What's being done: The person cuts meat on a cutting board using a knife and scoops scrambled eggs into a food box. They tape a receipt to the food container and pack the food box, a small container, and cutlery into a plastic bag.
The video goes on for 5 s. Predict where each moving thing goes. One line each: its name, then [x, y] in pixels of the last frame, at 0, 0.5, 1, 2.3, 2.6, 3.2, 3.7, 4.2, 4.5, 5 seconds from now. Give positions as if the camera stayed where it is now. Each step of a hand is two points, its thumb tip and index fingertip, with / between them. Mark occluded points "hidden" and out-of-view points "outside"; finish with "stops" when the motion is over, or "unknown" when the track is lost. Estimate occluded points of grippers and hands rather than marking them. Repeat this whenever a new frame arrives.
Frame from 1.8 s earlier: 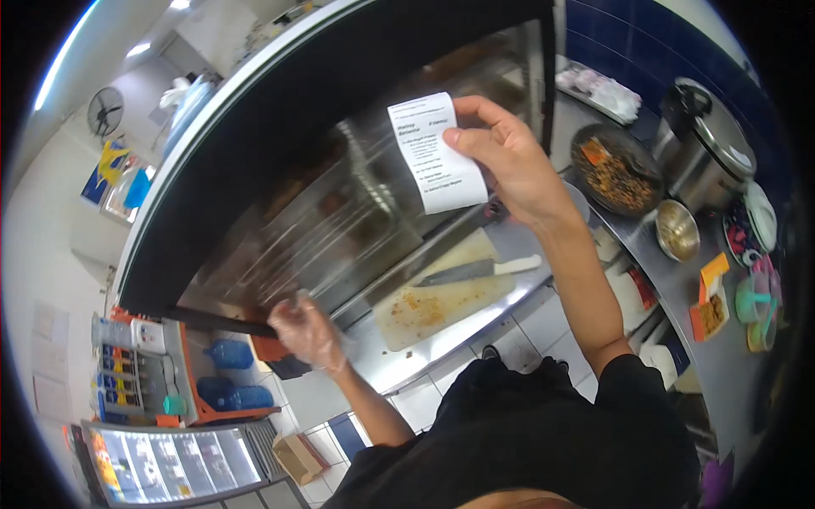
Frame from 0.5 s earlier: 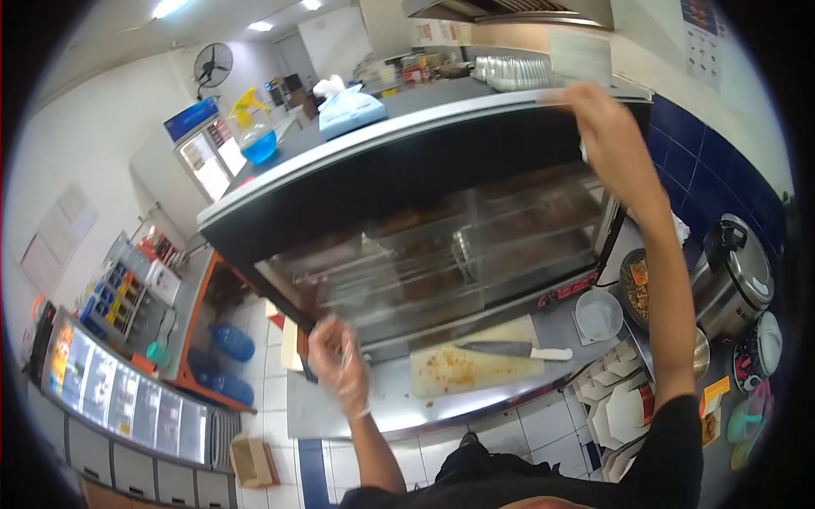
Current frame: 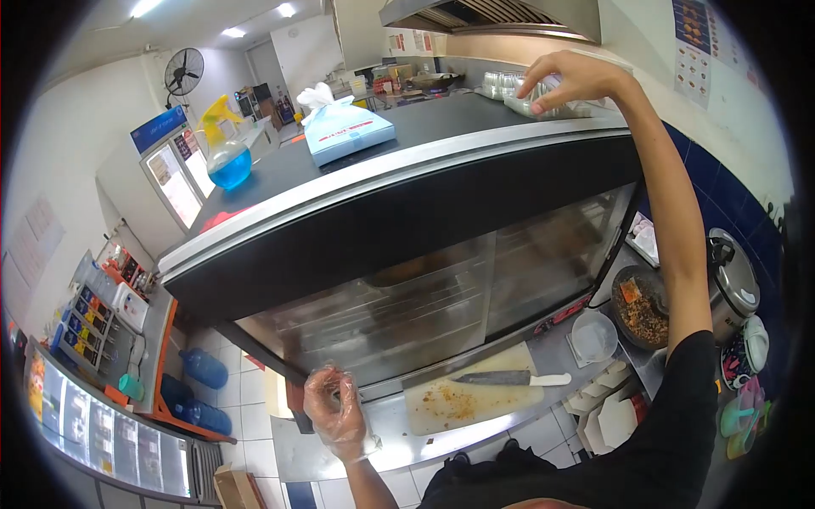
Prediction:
white paper receipt: [548, 84] [556, 84] hidden hidden hidden hidden hidden hidden hidden outside
clear plastic clamshell container: [527, 99] [540, 101] [544, 97] hidden [568, 503] outside outside outside outside outside
red cooler with hinged lid: hidden hidden hidden hidden hidden [415, 433] [417, 435] [397, 425] stops
white wrapped rice ball: hidden hidden hidden hidden hidden hidden hidden [361, 389] [357, 388] outside
left hand: [347, 380]/[333, 372] [441, 337]/[429, 325] [521, 293]/[525, 273] unknown
right hand: [540, 113]/[528, 91] [542, 97]/[549, 93] [544, 94]/[554, 94] unknown

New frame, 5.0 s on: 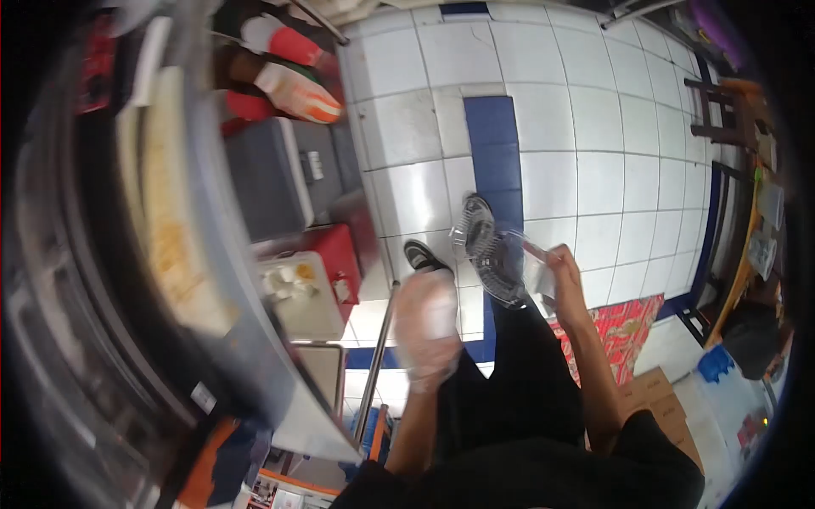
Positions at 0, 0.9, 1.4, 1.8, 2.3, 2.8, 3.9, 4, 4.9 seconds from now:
white paper receipt: [548, 290] [438, 443] [428, 487] [481, 482] [766, 205] hidden hidden hidden hidden
clear plastic clamshell container: [494, 252] [365, 408] [331, 459] [335, 437] [715, 51] hidden hidden hidden hidden
red cooler with hinged lid: [309, 282] [309, 282] [309, 282] [309, 282] [344, 298] hidden hidden hidden [383, 217]
white wrapped rice ball: [438, 316] [388, 411] [360, 458] [385, 441] [737, 101] hidden hidden hidden hidden
left hand: [439, 305]/[422, 282] outside [310, 449]/[312, 430] [317, 413]/[326, 396] [325, 134]/[335, 137] unknown
right hand: [555, 253]/[549, 263] [387, 437]/[375, 411] [383, 477]/[376, 458] [437, 486]/[407, 424] [767, 146]/[751, 124] unknown

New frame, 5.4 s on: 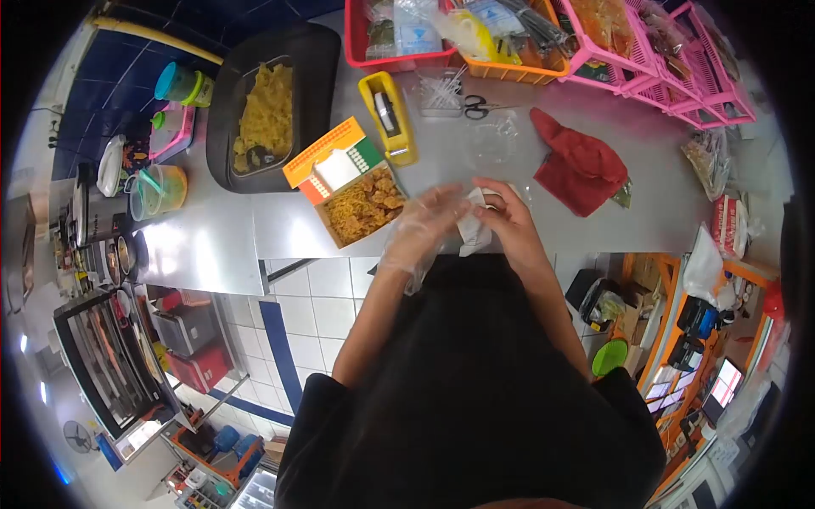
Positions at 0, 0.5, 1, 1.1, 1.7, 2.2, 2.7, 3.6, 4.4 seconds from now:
white paper receipt: [474, 223] [424, 220] [438, 226] [440, 228] [439, 234] [393, 217] [276, 218] [268, 219] [194, 184]
black mesh food cover: [271, 109] [271, 109] [271, 109] [271, 109] [271, 109] [271, 109] [271, 109] [271, 109] [219, 109]
left hand: [467, 206]/[463, 194] [414, 200]/[405, 157] [426, 204]/[409, 161] [428, 210]/[410, 166] [426, 216]/[395, 168] [364, 202]/[359, 174] [239, 195]/[290, 193] [259, 197]/[261, 194] [185, 153]/[194, 152]
right hand: [485, 207]/[483, 180] [429, 228]/[446, 188] [447, 254]/[458, 211] [450, 260]/[459, 218] [451, 242]/[448, 221] [397, 219]/[398, 204] [281, 218]/[287, 198] [273, 209]/[282, 200] [246, 170]/[246, 158]

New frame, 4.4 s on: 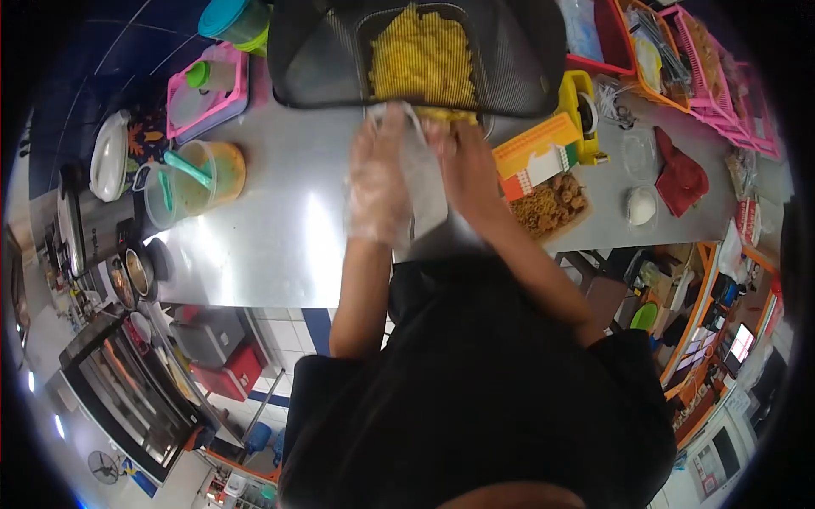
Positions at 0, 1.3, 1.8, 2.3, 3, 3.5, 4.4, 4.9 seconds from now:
white paper receipt: [420, 176] [403, 53] [393, 38] [393, 32] [388, 6] outside [387, 15] [384, 13]
black mesh food cover: [416, 51] hidden outside outside outside outside outside outside
black serving scoop: hidden hidden [412, 113] [446, 118] [512, 134] [571, 209] [550, 209] [548, 208]
portion of scrambled eggs: hidden hidden hidden hidden [481, 134] [565, 203] [535, 212] [534, 215]
left hand: [394, 112]/[410, 114] outside outside outside outside outside outside outside
right hand: [443, 152]/[441, 134] [401, 121]/[404, 115] [414, 110]/[416, 108] [389, 152]/[414, 123] [485, 147]/[508, 136] [563, 215]/[581, 209] [561, 246]/[563, 227] [566, 237]/[564, 220]

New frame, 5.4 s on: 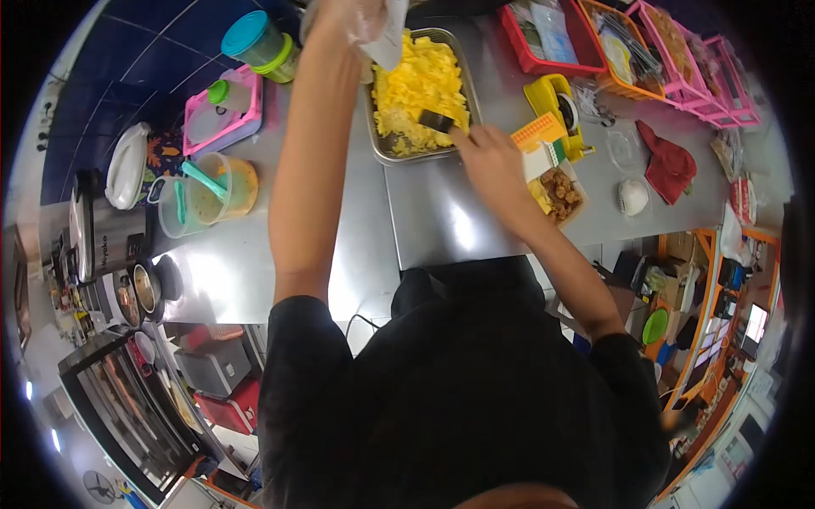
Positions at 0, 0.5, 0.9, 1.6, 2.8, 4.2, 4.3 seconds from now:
black mesh food cover: outside outside outside outside [416, 0] outside outside
black serving scoop: [437, 122] [415, 140] [402, 132] [400, 136] [552, 163] [445, 138] [441, 140]
right hand: [468, 154]/[465, 141] [433, 148]/[438, 146] [405, 132]/[412, 141] [408, 132]/[416, 136] [564, 197]/[564, 185] [464, 146]/[467, 146] [461, 144]/[465, 143]

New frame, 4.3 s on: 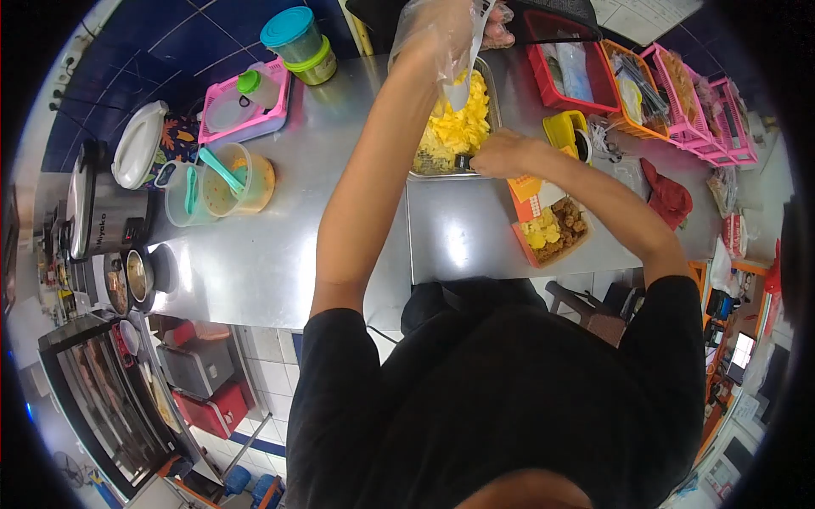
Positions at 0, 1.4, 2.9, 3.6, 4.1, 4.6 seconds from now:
white paper receipt: [465, 61] [471, 100] [442, 270] [580, 253] [657, 263] [638, 252]
orange cardboard food box: [548, 214] [548, 214] [553, 216] [564, 209] stops
black mesh food cover: [503, 20] [471, 8] [431, 109] stops
black serving scoop: [465, 162] [460, 159] [429, 146] stops
left hand: outside [502, 30]/[508, 43] [409, 230]/[404, 222] [575, 223]/[562, 197] [637, 237]/[622, 232] [634, 224]/[623, 221]
right hand: [488, 168]/[491, 167] [499, 197]/[494, 183] [550, 178]/[534, 165] [593, 238]/[589, 231] [657, 261]/[656, 261] [641, 247]/[651, 247]

